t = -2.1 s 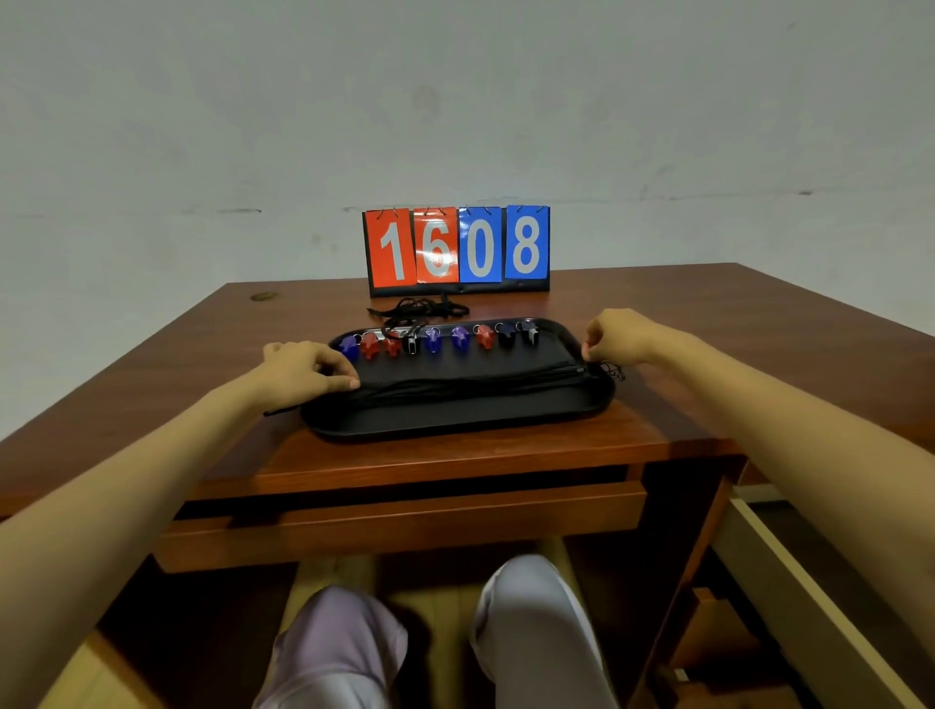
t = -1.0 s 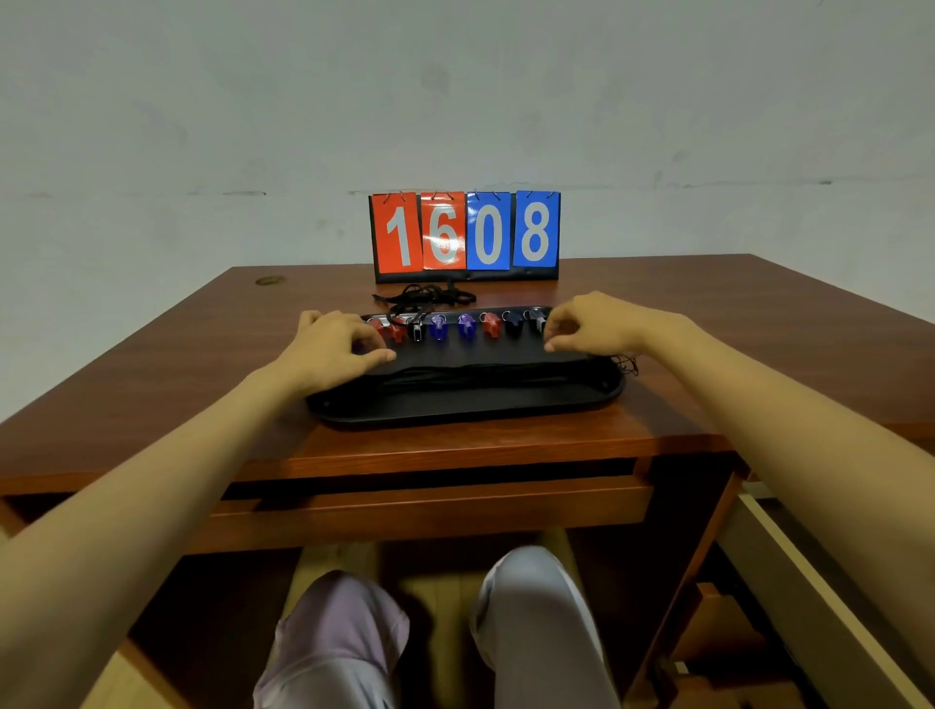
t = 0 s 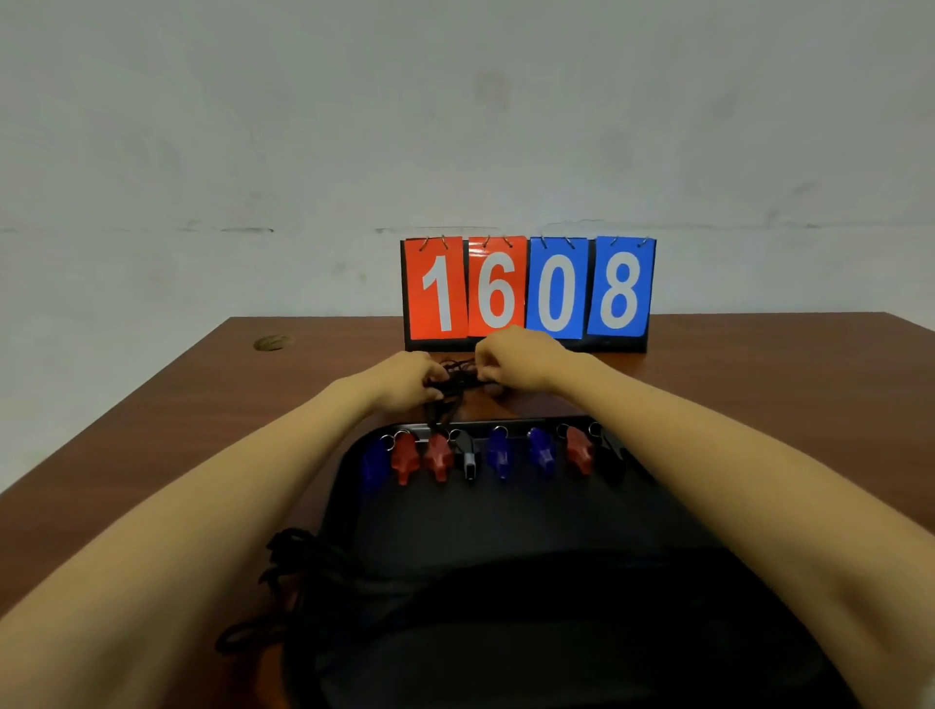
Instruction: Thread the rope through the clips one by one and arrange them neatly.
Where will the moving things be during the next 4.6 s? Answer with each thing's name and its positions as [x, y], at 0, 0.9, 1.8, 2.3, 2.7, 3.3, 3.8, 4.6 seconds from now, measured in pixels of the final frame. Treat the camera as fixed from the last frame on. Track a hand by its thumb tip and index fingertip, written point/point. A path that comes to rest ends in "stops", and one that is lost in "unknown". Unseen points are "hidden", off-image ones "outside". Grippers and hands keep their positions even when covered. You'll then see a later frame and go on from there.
black lanyard cord: [459, 379] [483, 373] [468, 355] [478, 351] [505, 323] [543, 255] [516, 277] [520, 222]
left hand: [439, 392]/[446, 380] [430, 372]/[427, 385] [440, 319]/[445, 322] [442, 308]/[450, 306] [482, 309]/[467, 272] [467, 336]/[462, 356] [480, 198]/[483, 198] [434, 202]/[435, 209]
right hand: [481, 369]/[486, 376] [542, 346]/[534, 343] [506, 348]/[495, 348] [496, 314]/[496, 323] [533, 247]/[526, 254] [662, 149]/[650, 140] [635, 246]/[610, 246] [578, 215]/[567, 224]

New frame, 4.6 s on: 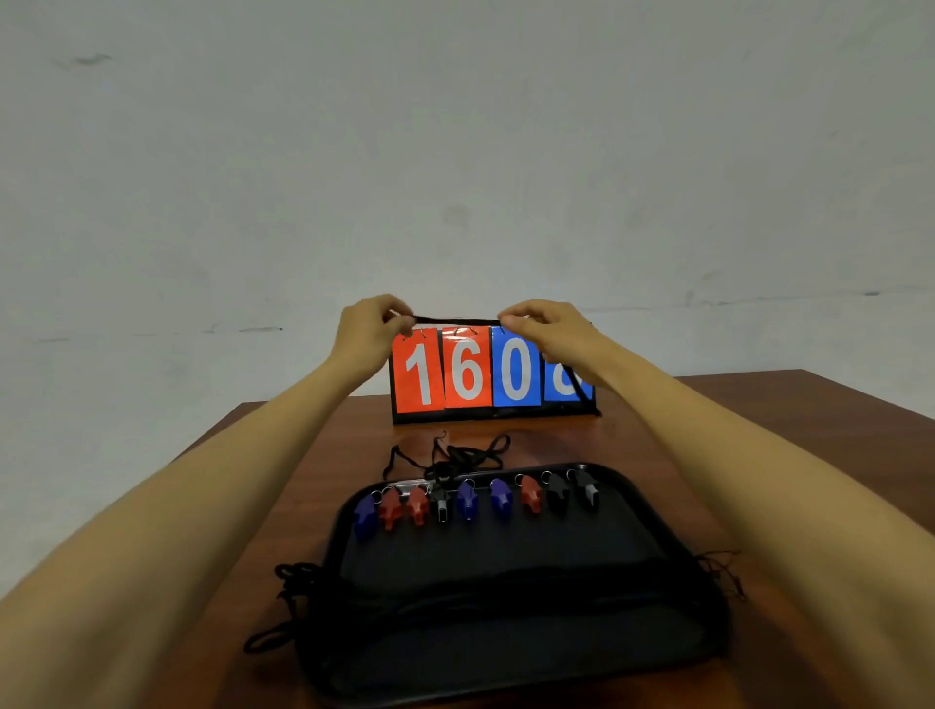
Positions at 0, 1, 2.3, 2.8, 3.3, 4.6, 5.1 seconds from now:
black lanyard cord: [467, 322] [497, 535] [518, 588] hidden hidden hidden hidden
black lanyard cord: hidden hidden hidden [466, 456] [466, 456] [464, 345] [463, 361]
left hand: [407, 311]/[408, 314] [339, 543]/[347, 547] [406, 594]/[401, 574] [445, 452]/[442, 451] [439, 440]/[422, 451] [427, 388]/[425, 400] [432, 347]/[436, 346]
right hand: [505, 316]/[500, 322] [641, 499]/[652, 518] [630, 570]/[629, 553] [495, 464]/[490, 444] [458, 434]/[465, 433] [518, 289]/[515, 296] [527, 336]/[515, 339]

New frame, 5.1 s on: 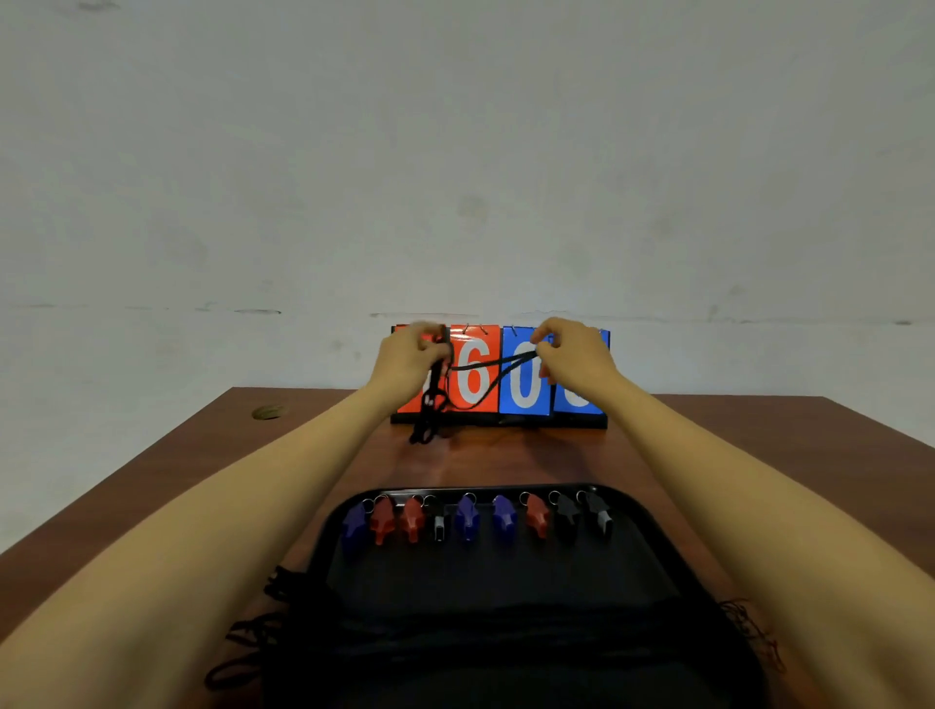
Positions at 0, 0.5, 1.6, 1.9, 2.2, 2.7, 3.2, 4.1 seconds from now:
black lanyard cord: [475, 365] [482, 368] [485, 369] [485, 351] [494, 365] [493, 365] [530, 366] [509, 411]
left hand: [442, 347]/[446, 346] [473, 339]/[482, 338] [429, 430]/[434, 395] [460, 409]/[485, 385] [474, 434]/[503, 429] [444, 410]/[439, 424] [457, 421]/[434, 400] [457, 381]/[459, 405]
right hand: [546, 343]/[533, 345] [480, 352]/[484, 359] [507, 349]/[506, 367] [503, 323]/[491, 331] [512, 327]/[501, 336] [542, 334]/[531, 345] [547, 353]/[539, 363] [556, 385]/[567, 398]

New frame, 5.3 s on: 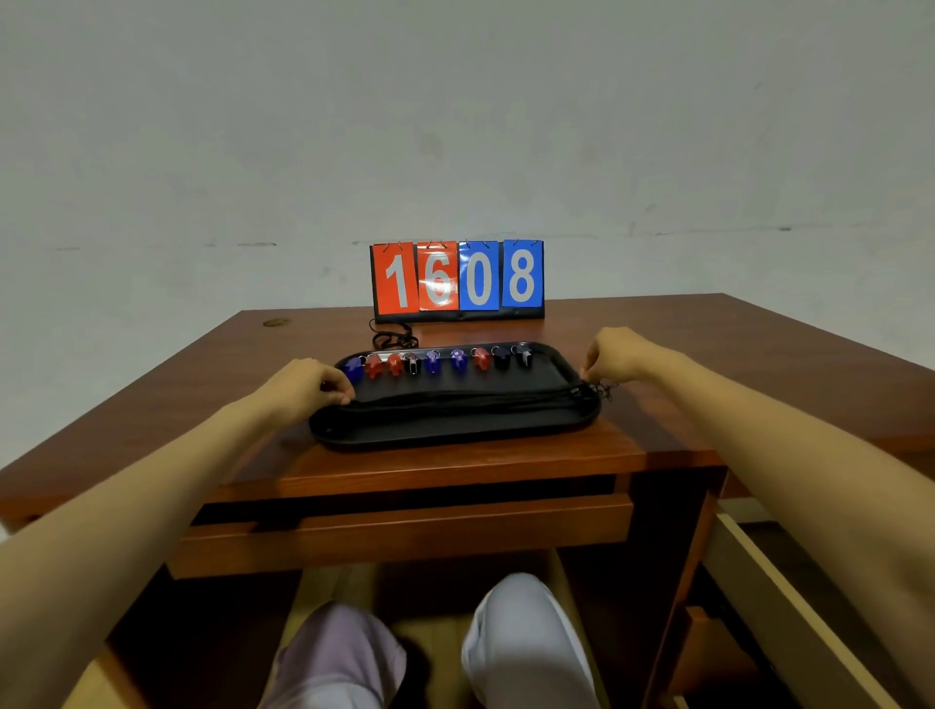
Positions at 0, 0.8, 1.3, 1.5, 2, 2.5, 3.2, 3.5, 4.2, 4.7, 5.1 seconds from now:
black lanyard cord: [393, 336] [393, 336] [393, 336] [393, 336] [402, 339] [397, 326] [403, 321] [400, 309] [425, 233] [437, 308] [456, 359]
left hand: [347, 397]/[354, 399] [395, 378]/[385, 374] [392, 329]/[391, 330] [373, 325]/[375, 329] [391, 337]/[389, 336] [399, 337]/[390, 336] [401, 319]/[393, 294] [420, 286]/[421, 299] [354, 245]/[363, 250] [349, 320]/[343, 331] [345, 368]/[349, 374]
right hand: [587, 377]/[591, 378] [555, 372]/[553, 375] [446, 332]/[442, 329] [427, 328]/[419, 325] [419, 331]/[400, 312] [420, 328]/[409, 327] [419, 314]/[418, 313] [421, 275]/[418, 275] [511, 206]/[504, 212] [559, 283]/[551, 287] [582, 345]/[576, 351]

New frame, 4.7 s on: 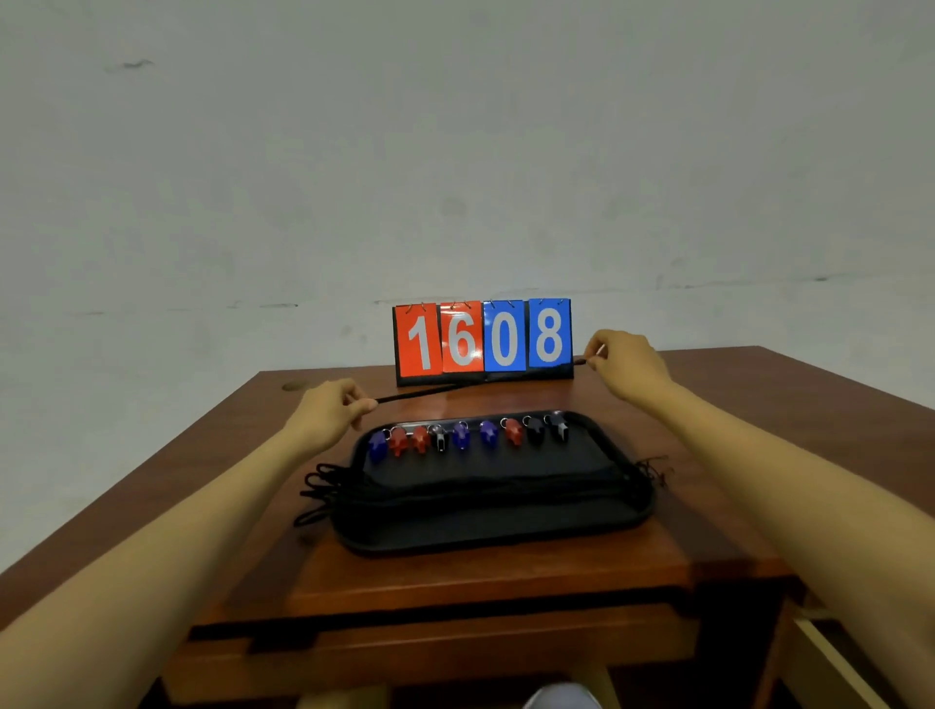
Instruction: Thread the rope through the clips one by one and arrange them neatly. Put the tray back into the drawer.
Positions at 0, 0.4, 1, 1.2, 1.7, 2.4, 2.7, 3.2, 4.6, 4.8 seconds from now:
black tray with whistles: [486, 478] [486, 478] [486, 478] [486, 478] [486, 478] [484, 475] [483, 476] [496, 460] [804, 465] [913, 512]
black lanyard cord: [467, 383] [490, 440] [496, 479] [493, 480] [493, 480] hidden hidden hidden hidden hidden
left hand: [375, 398]/[367, 410] [370, 452]/[374, 458] [371, 467]/[375, 467] [383, 464]/[387, 455] [409, 484]/[413, 477] [354, 462]/[346, 466] [353, 459]/[348, 465] [376, 442]/[372, 443] [636, 384]/[654, 377] [709, 415]/[703, 397]
right hand: [598, 354]/[589, 358] [627, 422]/[620, 428] [634, 453]/[624, 464] [631, 447]/[610, 454] [594, 479]/[583, 471] [597, 442]/[599, 420] [603, 442]/[597, 438] [606, 427]/[603, 428] outside outside

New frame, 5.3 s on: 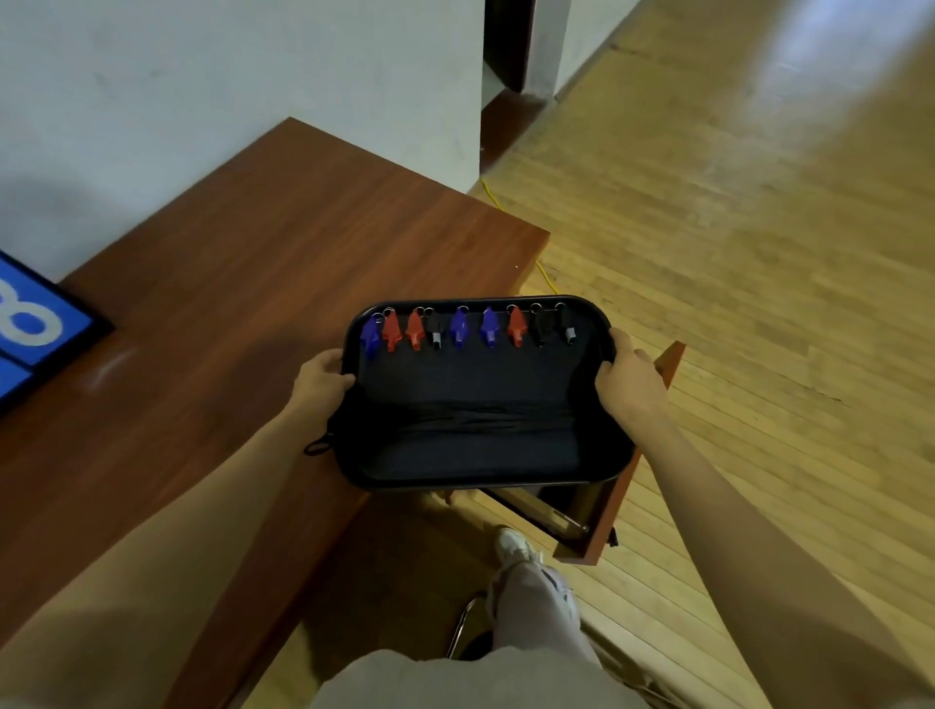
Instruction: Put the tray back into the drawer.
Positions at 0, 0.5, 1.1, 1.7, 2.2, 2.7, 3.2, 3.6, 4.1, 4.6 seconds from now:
black tray with whistles: [481, 392] [498, 432] [522, 403] [603, 385] [606, 411] [596, 415] [618, 421] [600, 419] [588, 417] [613, 420]
left hand: [346, 380]/[352, 353] [369, 372]/[382, 343] [413, 318]/[435, 296] [488, 356]/[478, 313] [500, 418]/[460, 381] [503, 435]/[462, 406] [524, 436]/[484, 406] [509, 427]/[472, 406] [502, 425]/[463, 412] [526, 430]/[483, 413]
right hand: [613, 359]/[617, 329] [524, 312]/[524, 314] [551, 300]/[545, 320] [644, 298]/[633, 314] [638, 321]/[630, 338] [615, 330]/[609, 346] [634, 336]/[630, 348] [615, 338]/[612, 351] [601, 337]/[598, 346] [626, 340]/[623, 351]

